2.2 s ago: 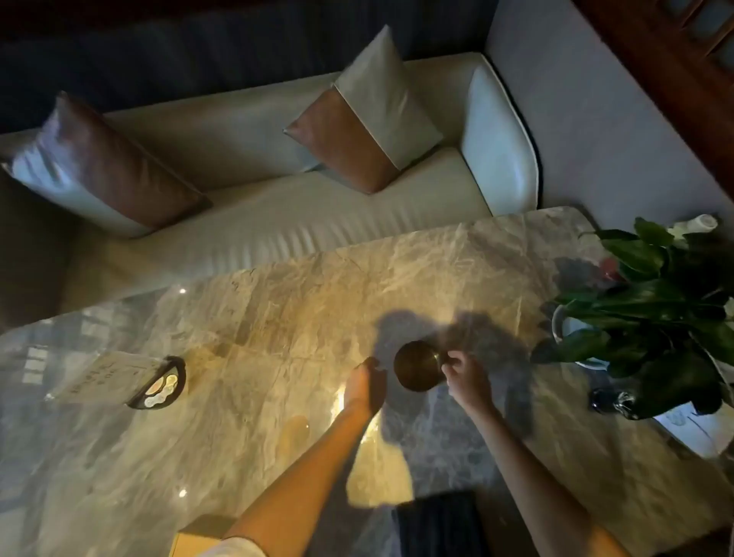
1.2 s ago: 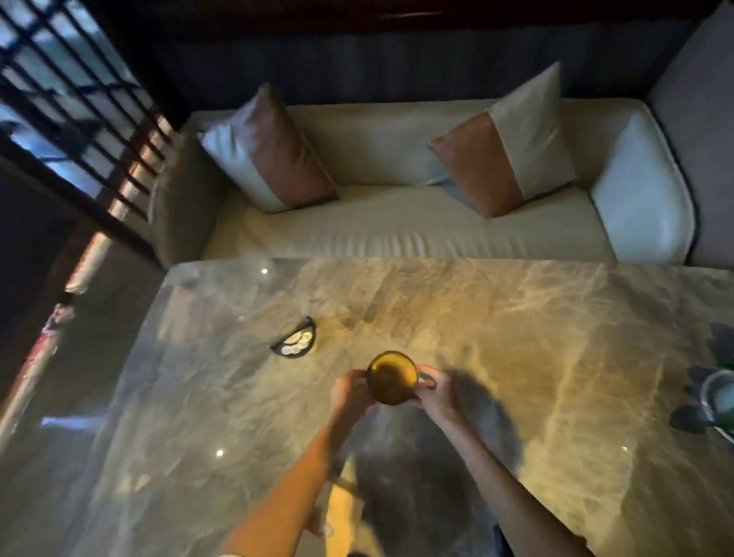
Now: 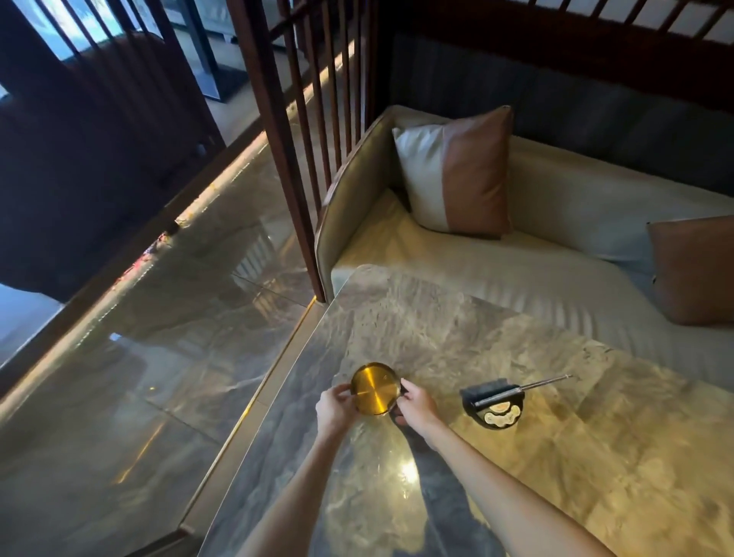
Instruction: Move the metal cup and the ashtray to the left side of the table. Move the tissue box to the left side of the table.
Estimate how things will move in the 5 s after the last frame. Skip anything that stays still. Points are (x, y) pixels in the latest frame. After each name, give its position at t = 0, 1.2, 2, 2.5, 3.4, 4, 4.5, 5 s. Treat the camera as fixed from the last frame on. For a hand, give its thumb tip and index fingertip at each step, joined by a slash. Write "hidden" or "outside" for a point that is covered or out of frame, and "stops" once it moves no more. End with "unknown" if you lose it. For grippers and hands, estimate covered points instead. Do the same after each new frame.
acrylic sign stand with black base: (502, 397) (484, 413) (313, 426) (308, 429) (313, 416) stops
tan square tissue box: outside outside outside outside outside outside outside (279, 541)
left hand: (351, 399)/(351, 386) (457, 416)/(470, 426) (278, 458)/(275, 481) (286, 462)/(289, 470) outside outside outside outside
right hand: (402, 398)/(400, 379) (514, 410)/(515, 408) (325, 408)/(323, 399) (376, 456)/(372, 434) outside outside outside/(357, 549) (301, 543)/(299, 498)

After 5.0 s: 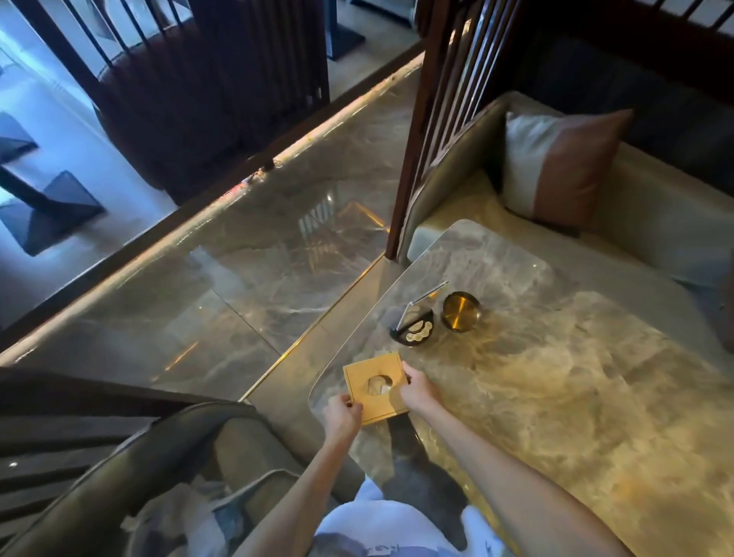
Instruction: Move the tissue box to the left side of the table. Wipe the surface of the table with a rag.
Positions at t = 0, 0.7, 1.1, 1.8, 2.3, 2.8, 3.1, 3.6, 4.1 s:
dark gray rag: outside outside outside outside outside outside outside (730, 533) (659, 495)
left hand: (358, 405)/(361, 406) (506, 459)/(517, 456) outside outside outside outside outside/(719, 556) (545, 462)/(547, 428) (543, 456)/(543, 420)
right hand: (403, 384)/(401, 360) (566, 517)/(555, 503) outside outside outside outside outside (733, 524)/outside (650, 485)/(663, 475)

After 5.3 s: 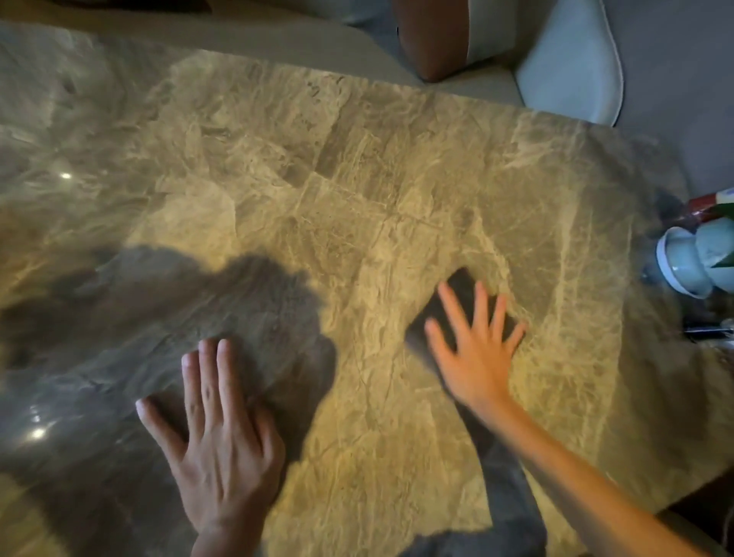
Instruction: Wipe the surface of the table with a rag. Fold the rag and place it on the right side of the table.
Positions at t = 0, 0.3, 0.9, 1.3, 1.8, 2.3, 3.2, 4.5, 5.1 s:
dark gray rag: (462, 318) (380, 350) (498, 303) (483, 315) (511, 284) (468, 265) outside outside hidden
left hand: (258, 403)/(222, 344) (258, 406)/(223, 346) (258, 405)/(224, 344) (259, 403)/(225, 344) (257, 404)/(222, 346) (260, 407)/(225, 346) outside outside unknown
right hand: (432, 321)/(447, 283) (334, 392)/(333, 340) (474, 293)/(485, 261) (460, 317)/(462, 282) (488, 264)/(507, 241) (439, 266)/(447, 231) outside/(307, 556) unknown

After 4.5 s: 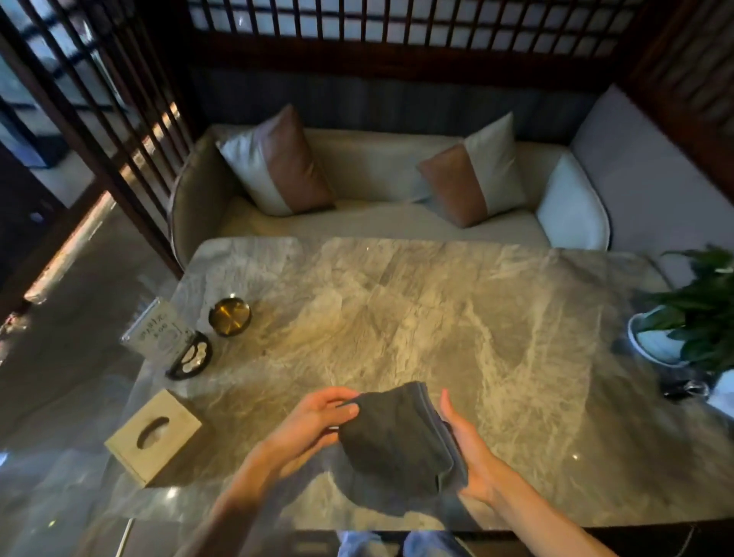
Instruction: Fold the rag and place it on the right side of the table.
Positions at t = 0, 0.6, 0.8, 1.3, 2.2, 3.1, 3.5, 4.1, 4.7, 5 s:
dark gray rag: (398, 442) (405, 353) (417, 344) (550, 375) (596, 293) (571, 323) (579, 327) (581, 338) (587, 327) (592, 331)
left hand: (359, 418)/(363, 407) (374, 314)/(379, 313) (387, 322)/(388, 323) (524, 350)/(540, 353) (577, 278)/(588, 281) (557, 316)/(550, 321) (572, 333)/(571, 332) (571, 312)/(566, 315) (553, 318)/(547, 320) (478, 344)/(477, 349)
right hand: (424, 401)/(386, 419) (436, 318)/(423, 320) (449, 324)/(437, 327) (587, 381)/(589, 382) (606, 317)/(604, 303) (602, 324)/(607, 326) (614, 329)/(615, 337) (596, 330)/(600, 335) (602, 323)/(610, 313) (529, 347)/(524, 344)

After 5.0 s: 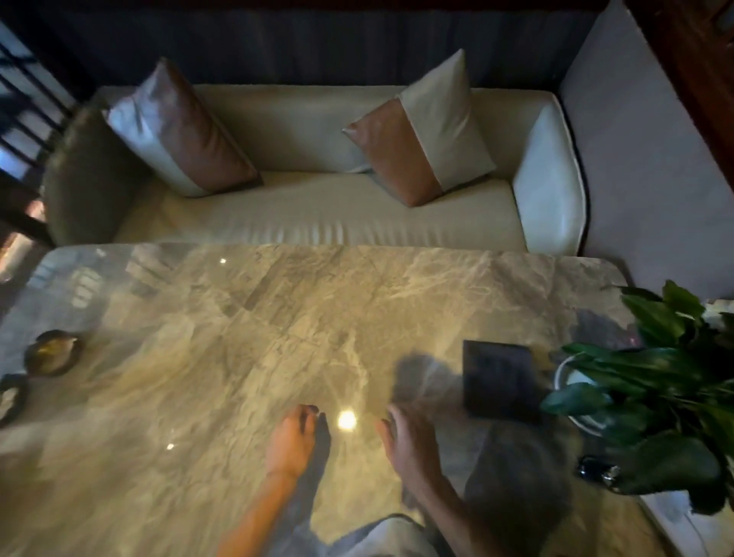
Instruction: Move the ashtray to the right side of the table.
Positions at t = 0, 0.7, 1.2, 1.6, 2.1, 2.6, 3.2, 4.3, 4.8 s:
acrylic sign stand with black base: (7, 400) (7, 400) (7, 400) (17, 385) outside (229, 345) (481, 296) (586, 302) (588, 302)
left hand: (314, 415)/(317, 418) outside outside outside outside (74, 439)/(74, 443) (401, 339)/(408, 322) (574, 304)/(551, 274) (579, 270)/(581, 283)
right hand: (379, 422)/(383, 411) (9, 503)/(49, 468) outside outside outside (100, 374)/(122, 391) (503, 307)/(524, 308) (648, 260)/(652, 268) (647, 267)/(648, 268)

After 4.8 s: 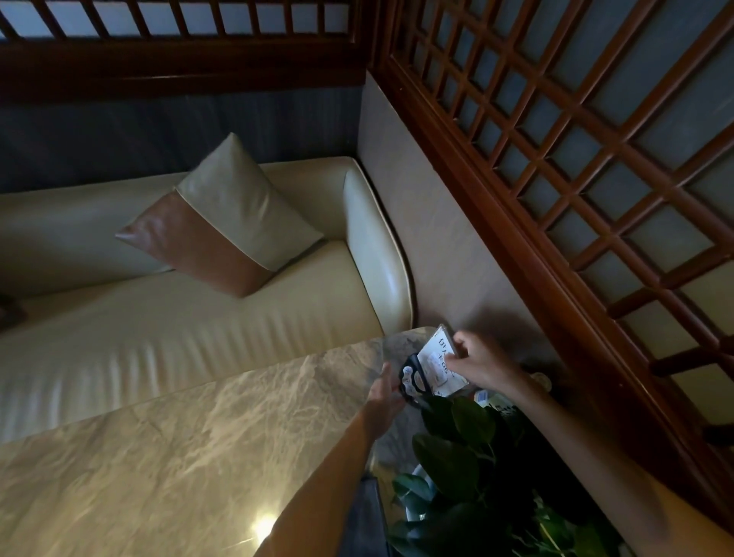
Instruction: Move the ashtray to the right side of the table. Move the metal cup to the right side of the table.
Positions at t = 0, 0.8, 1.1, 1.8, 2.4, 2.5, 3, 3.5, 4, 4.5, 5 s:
round gold metal dish: outside outside outside outside outside outside outside outside outside outside (283, 555)
acrylic sign stand with black base: (434, 368) (436, 364) (435, 352) stops
left hand: (396, 367)/(406, 376) (353, 371)/(361, 376) (194, 377)/(212, 373) unknown
right hand: (448, 361)/(450, 359) (444, 324)/(467, 317) (346, 295)/(367, 285) outside unknown

